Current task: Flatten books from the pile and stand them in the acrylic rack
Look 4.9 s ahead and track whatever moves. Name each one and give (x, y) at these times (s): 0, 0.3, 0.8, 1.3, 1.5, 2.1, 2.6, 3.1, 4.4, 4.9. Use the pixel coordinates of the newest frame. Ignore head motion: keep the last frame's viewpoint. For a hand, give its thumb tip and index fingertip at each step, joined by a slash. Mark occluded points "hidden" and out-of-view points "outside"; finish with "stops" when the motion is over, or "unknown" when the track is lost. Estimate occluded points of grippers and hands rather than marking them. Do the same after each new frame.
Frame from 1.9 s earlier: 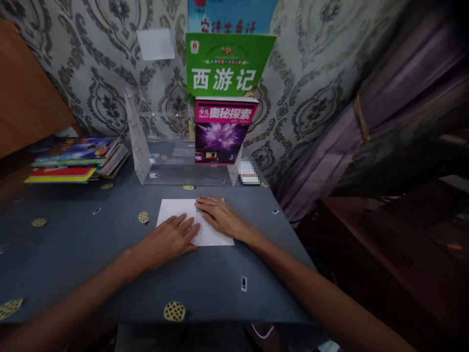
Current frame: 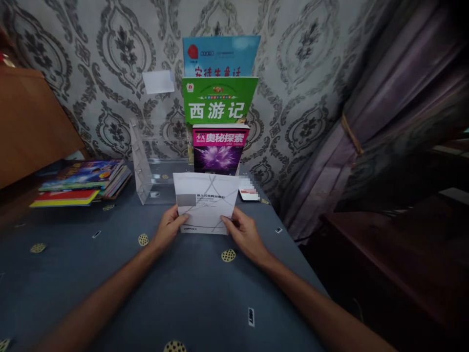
white booklet with grey square: (206, 202) (207, 200) (208, 199) (207, 198) (210, 195) (214, 177) (214, 157) (212, 155) (218, 165) (216, 172)
left hand: (190, 214)/(195, 204) (192, 216)/(197, 208) (192, 218)/(197, 210) (194, 217)/(197, 208) (197, 213)/(200, 203) (201, 197)/(203, 185) (198, 178)/(200, 167) (192, 172)/(195, 168) (196, 178)/(198, 181) (197, 180)/(197, 180)
right hand: (222, 216)/(218, 213) (220, 218)/(221, 223) (219, 219)/(222, 224) (219, 218)/(218, 220) (221, 214)/(221, 216) (226, 198)/(228, 201) (226, 178)/(227, 178) (230, 172)/(227, 173) (236, 176)/(236, 176) (238, 173)/(238, 165)

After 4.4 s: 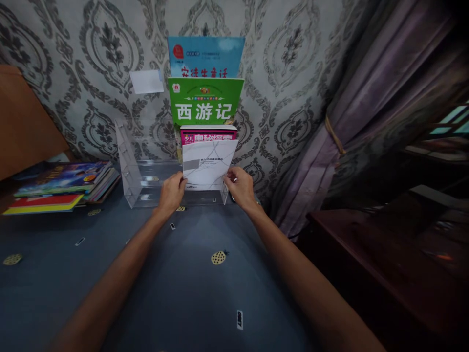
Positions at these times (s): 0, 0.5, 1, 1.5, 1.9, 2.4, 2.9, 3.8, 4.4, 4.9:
white booklet with grey square: (207, 166) (206, 174) stops
right hand: (225, 177)/(225, 177) (226, 174)/(227, 166) (227, 175)/(225, 168) (228, 174)/(225, 169) (227, 175)/(224, 168) (229, 174)/(225, 168) (227, 173)/(228, 164) (212, 184)/(208, 174) (225, 173)/(222, 170) (224, 172)/(220, 170)

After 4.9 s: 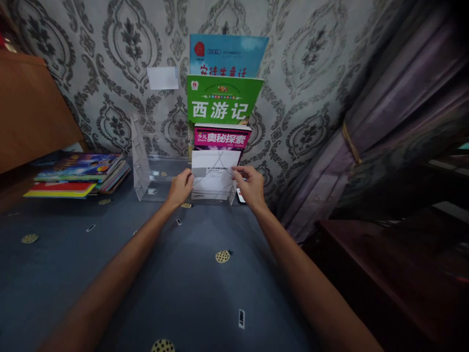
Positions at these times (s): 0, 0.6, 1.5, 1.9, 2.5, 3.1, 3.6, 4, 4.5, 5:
dark blue book with gold title: (79, 165) (79, 165) (79, 165) (79, 165) (76, 166) (82, 169) (84, 182) (86, 194) (118, 235) (145, 251)
left hand: (192, 175)/(194, 180) (194, 175)/(196, 181) (180, 166)/(182, 172) unknown
right hand: (235, 172)/(230, 170) (237, 172)/(232, 170) (229, 174)/(226, 178) (174, 228)/(185, 238) (173, 235)/(180, 245) (173, 236)/(180, 243) (173, 232)/(180, 243) (173, 231)/(181, 243) (174, 226)/(170, 226) (171, 238)/(166, 227)

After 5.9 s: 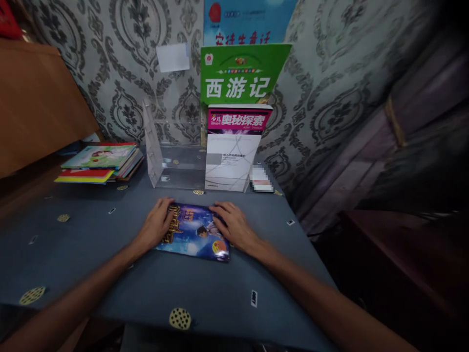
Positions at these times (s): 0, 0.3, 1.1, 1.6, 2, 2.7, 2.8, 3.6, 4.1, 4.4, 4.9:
dark blue book with gold title: (194, 232) (209, 228) (209, 225) (212, 227) (207, 226) (182, 243) (178, 245) (174, 248) (177, 245) (184, 233) (187, 227)
left hand: (172, 210)/(176, 201) (189, 210)/(196, 203) (190, 210)/(195, 205) (202, 220)/(207, 210) (186, 220)/(186, 209) (167, 217)/(181, 210) (175, 213)/(183, 207) (185, 248)/(184, 228) (170, 243)/(172, 226) (172, 218)/(173, 213) (213, 226)/(210, 221)
right hand: (214, 217)/(207, 209) (220, 217)/(214, 208) (220, 227)/(220, 207) (224, 225)/(222, 209) (224, 224)/(222, 209) (205, 257)/(196, 244) (197, 270)/(187, 255) (181, 219)/(170, 212) (184, 207)/(178, 200) (215, 207)/(206, 205) (226, 209)/(216, 205)

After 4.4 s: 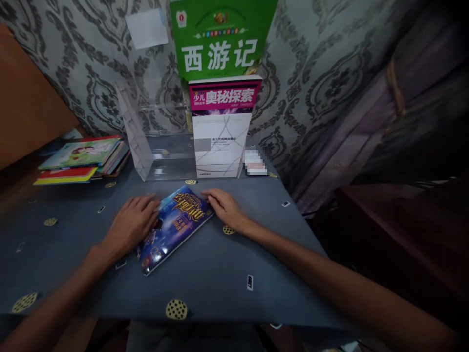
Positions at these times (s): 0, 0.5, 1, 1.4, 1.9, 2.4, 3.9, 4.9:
dark blue book with gold title: (174, 226) (171, 222) (173, 220) (173, 221) (173, 220) (173, 220) (170, 221) (169, 218)
left hand: (162, 212)/(164, 206) (207, 216)/(204, 210) (209, 213)/(205, 208) (209, 213)/(205, 208) (209, 213)/(206, 206) (209, 214)/(206, 206) (200, 230)/(209, 217) (166, 263)/(177, 238)
right hand: (208, 196)/(198, 195) (218, 197)/(208, 194) (219, 198)/(209, 194) (219, 198)/(210, 195) (220, 198)/(210, 195) (221, 198)/(211, 194) (215, 208)/(206, 203) (199, 195)/(196, 198)

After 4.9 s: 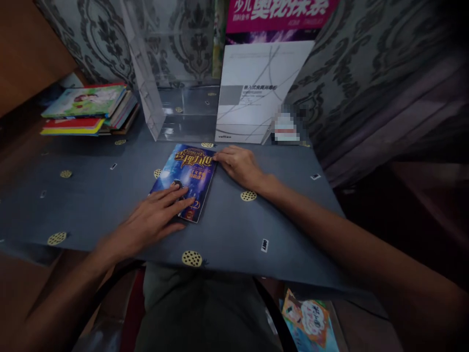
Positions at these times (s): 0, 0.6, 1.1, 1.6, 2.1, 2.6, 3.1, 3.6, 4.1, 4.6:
left hand: (182, 222)/(193, 200) (193, 219)/(196, 203) (193, 220)/(196, 202) (193, 220)/(196, 203) (192, 219)/(196, 203) (192, 219)/(196, 204) (187, 229)/(197, 214) (186, 234)/(195, 216) (188, 233)/(197, 216) (198, 233)/(204, 218)
right hand: (218, 159)/(212, 163) (212, 208)/(199, 206) (200, 218)/(199, 217) (202, 218)/(199, 217) (202, 218)/(199, 217) (204, 224)/(201, 222) (201, 229)/(200, 223) (202, 218)/(195, 213) (204, 209)/(196, 204) (207, 201)/(198, 195)

